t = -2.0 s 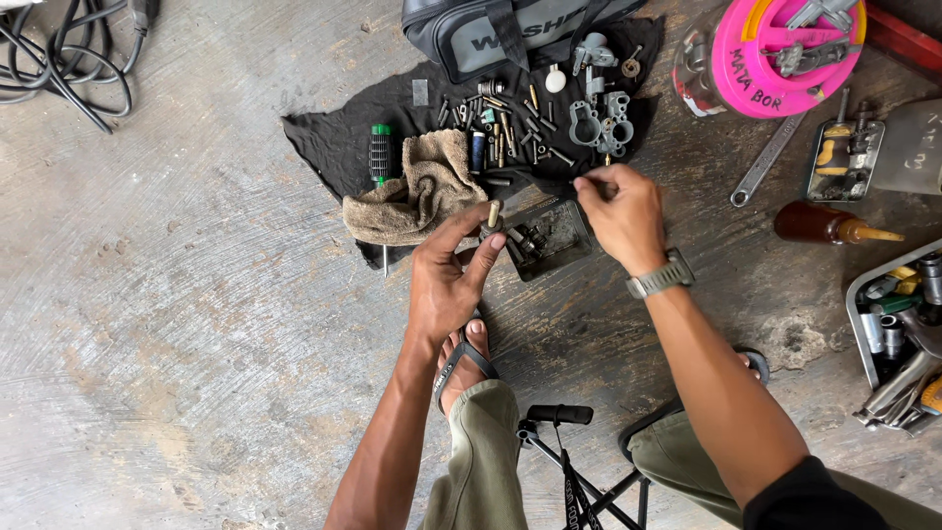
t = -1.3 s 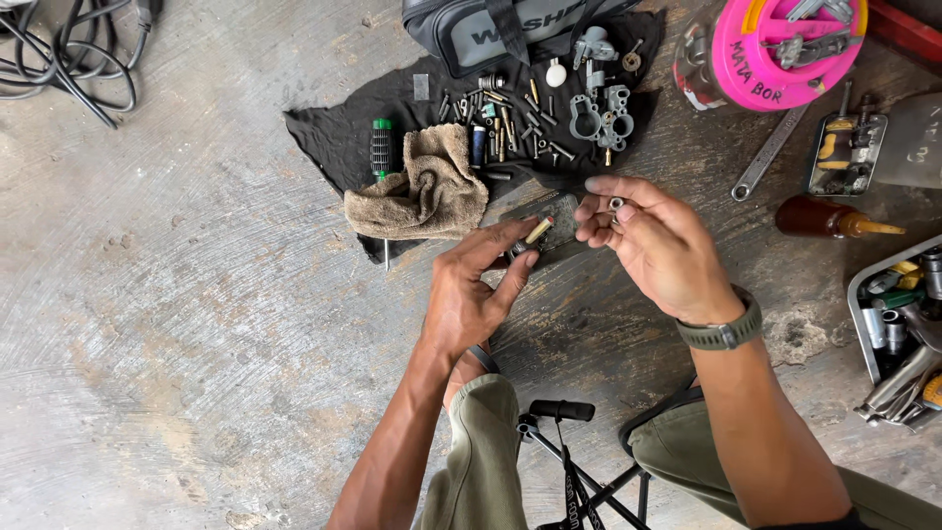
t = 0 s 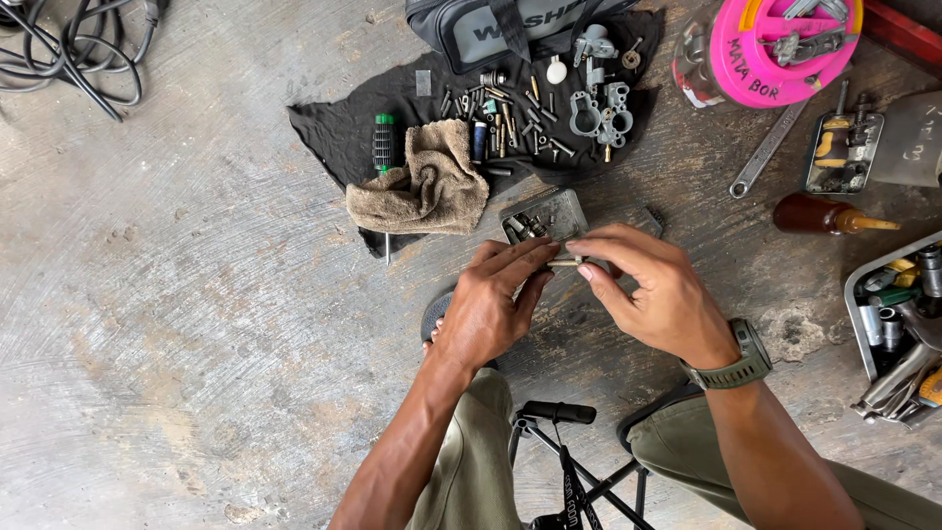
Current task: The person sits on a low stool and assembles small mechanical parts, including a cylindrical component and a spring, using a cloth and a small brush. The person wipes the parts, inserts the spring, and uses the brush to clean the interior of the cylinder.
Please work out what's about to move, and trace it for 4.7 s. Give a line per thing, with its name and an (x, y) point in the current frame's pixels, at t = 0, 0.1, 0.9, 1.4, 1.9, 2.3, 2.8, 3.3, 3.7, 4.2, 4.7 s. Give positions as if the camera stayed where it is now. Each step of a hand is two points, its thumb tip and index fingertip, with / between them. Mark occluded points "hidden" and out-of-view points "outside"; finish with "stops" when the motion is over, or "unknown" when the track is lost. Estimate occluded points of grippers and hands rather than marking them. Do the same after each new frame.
long bolt with cylindrical metal fitting: (556, 262) (559, 262) (557, 258) (563, 261) (565, 269) (584, 276) (779, 404) outside outside outside (776, 524)
small steel hex nut: (578, 261) (584, 259) (582, 256) (585, 261) (588, 266) hidden hidden hidden hidden outside outside
left hand: (551, 271)/(562, 245) (549, 272)/(560, 247) (546, 267)/(559, 245) (546, 268)/(563, 251) (549, 274)/(562, 257) (559, 279)/(580, 266) (665, 399)/(775, 386) outside (679, 469)/(701, 481) (687, 454)/(717, 448) (735, 486)/(735, 411)
right hand: (585, 266)/(564, 249) (592, 263)/(572, 247) (591, 263)/(577, 245) (584, 263)/(583, 259) (581, 277)/(579, 265) (607, 263)/(612, 288) (854, 411)/(775, 428) outside outside outside outside

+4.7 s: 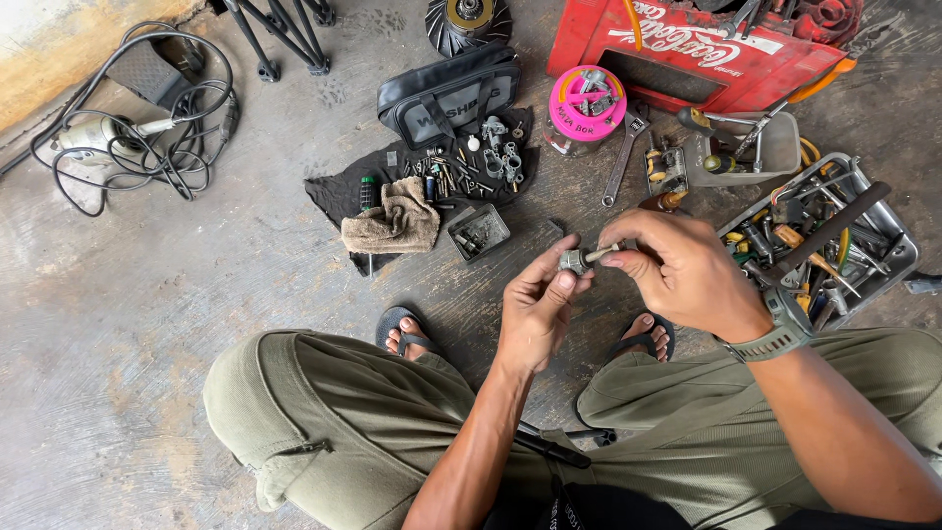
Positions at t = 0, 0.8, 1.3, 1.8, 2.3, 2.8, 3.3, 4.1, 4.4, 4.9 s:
small steel hex nut: (615, 247) hidden hidden hidden hidden (606, 263) hidden hidden (602, 265) hidden
left hand: (574, 273)/(570, 241) (555, 272)/(532, 277) (556, 266)/(543, 263) (579, 273)/(561, 276) (569, 265)/(544, 268) (566, 265)/(539, 267) (573, 268)/(548, 262) (565, 266)/(540, 266) stops
right hand: (611, 250)/(604, 242) (609, 242)/(611, 268) (609, 252)/(617, 277) (607, 266)/(619, 278) (603, 258)/(613, 275) (597, 268)/(596, 264) (603, 254)/(618, 274) (602, 256)/(614, 277) (593, 284)/(596, 258) (596, 268)/(599, 267)

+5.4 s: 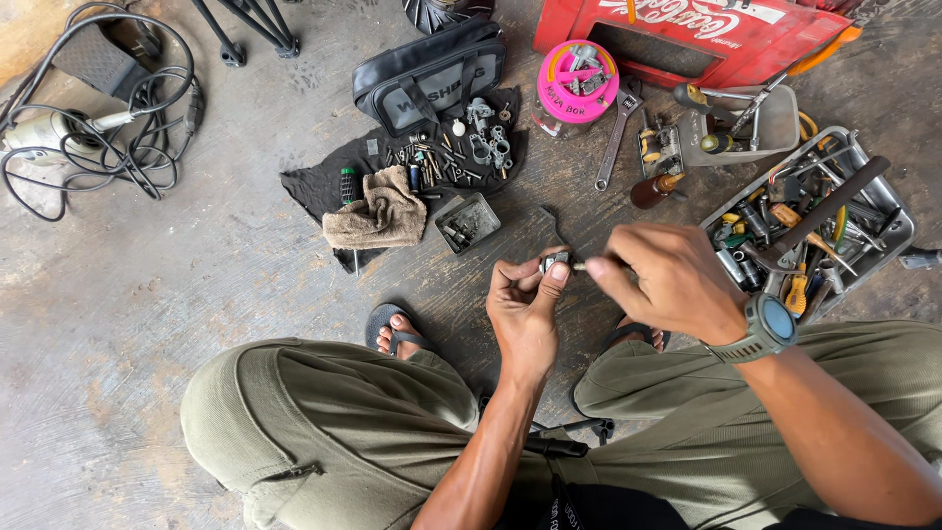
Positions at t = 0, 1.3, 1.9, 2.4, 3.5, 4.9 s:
right hand: (597, 260)/(615, 274) (593, 292)/(592, 263) (589, 280)/(586, 263) (591, 275)/(592, 267) (591, 270)/(599, 272) (602, 255)/(597, 268)

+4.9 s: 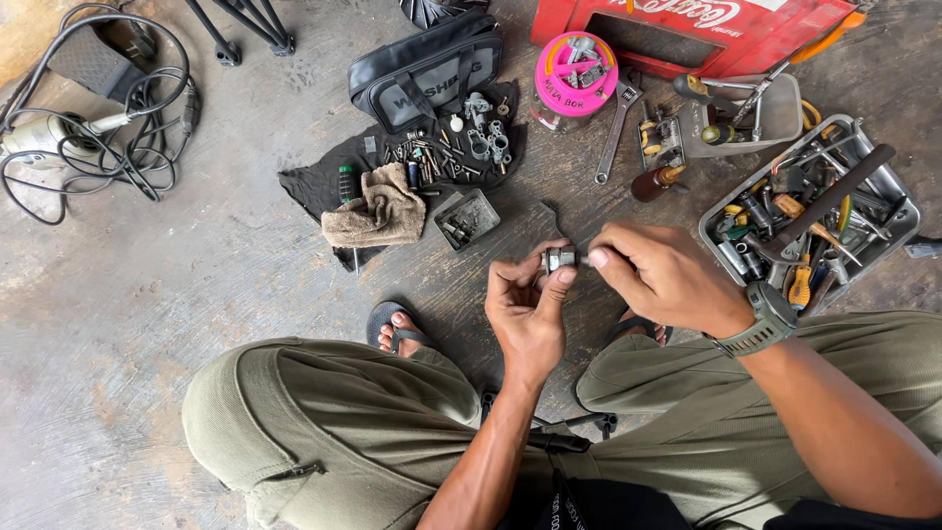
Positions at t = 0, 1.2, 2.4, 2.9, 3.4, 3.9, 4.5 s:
right hand: (599, 250)/(595, 263) (590, 276)/(585, 269) (600, 265)/(600, 280) (592, 273)/(591, 269) (594, 272)/(594, 275) (595, 271)/(595, 268) (582, 264)/(579, 276)

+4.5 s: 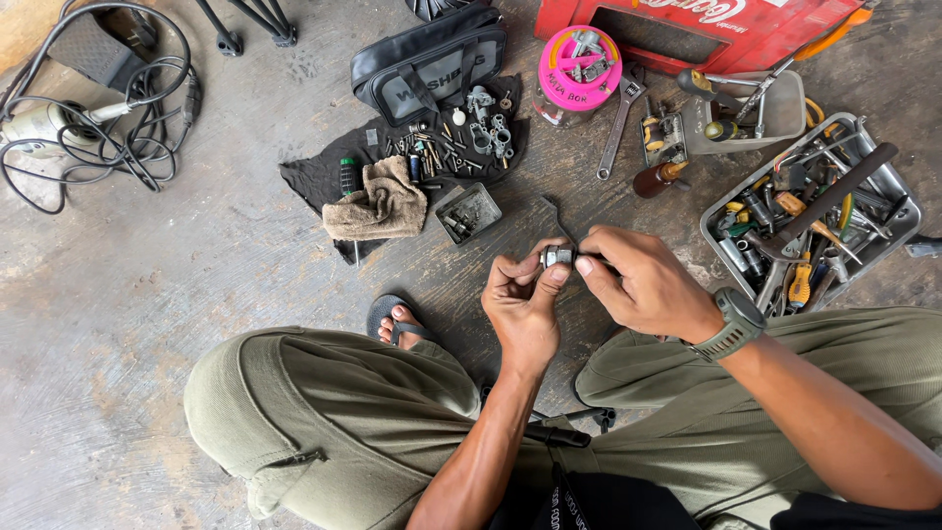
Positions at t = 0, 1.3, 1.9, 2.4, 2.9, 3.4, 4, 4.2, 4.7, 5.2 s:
left hand: (567, 263)/(540, 266) (549, 249)/(535, 224) (591, 266)/(574, 238) (587, 268)/(575, 241) (577, 262)/(562, 238) (571, 256)/(551, 222) (555, 251)/(534, 246) (572, 257)/(549, 251) (567, 254)/(542, 250) (565, 261)/(540, 255)
right hand: (585, 256)/(582, 268) (615, 237)/(592, 228) (621, 247)/(617, 229) (625, 252)/(613, 233) (623, 241)/(597, 227) (608, 250)/(612, 239) (611, 240)/(621, 264) (590, 266)/(574, 232) (590, 261)/(579, 244) (592, 265)/(582, 249)

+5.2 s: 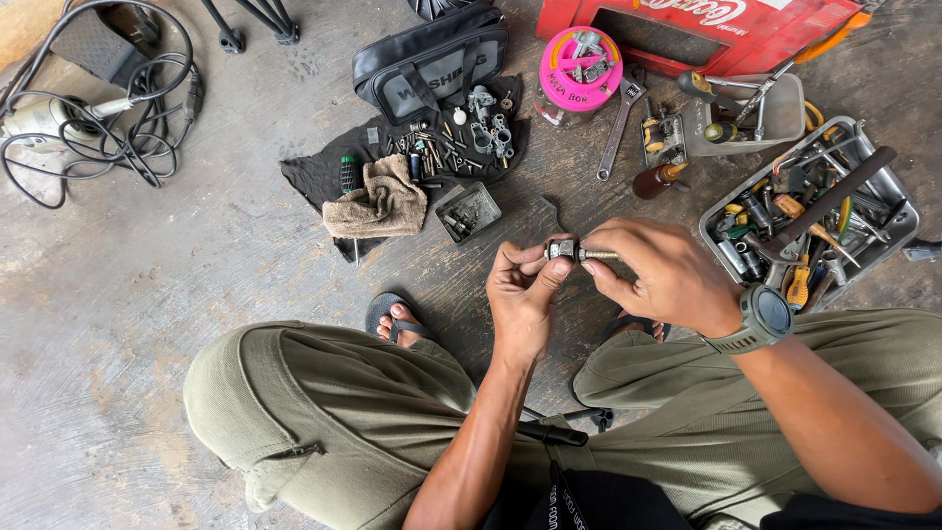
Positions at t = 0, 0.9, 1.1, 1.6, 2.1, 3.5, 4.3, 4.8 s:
long bolt with cylindrical metal fitting: (567, 250) (548, 243) (550, 243) (550, 242) (543, 239) (562, 250) stops
small steel hex nut: (581, 253) (560, 246) (563, 246) (562, 245) (554, 241) (574, 246) stops
left hand: (564, 260)/(539, 254) (544, 251)/(520, 250) (547, 252)/(525, 252) (545, 253)/(520, 253) (537, 249)/(514, 250) (569, 263)/(528, 249) (561, 259)/(527, 248) (562, 258)/(530, 248)
right hand: (591, 264)/(582, 247) (593, 255)/(577, 242) (597, 249)/(593, 239) (606, 245)/(596, 245) (626, 282)/(582, 270) (600, 248)/(590, 239) (701, 174)/(595, 251) (655, 194)/(596, 250)

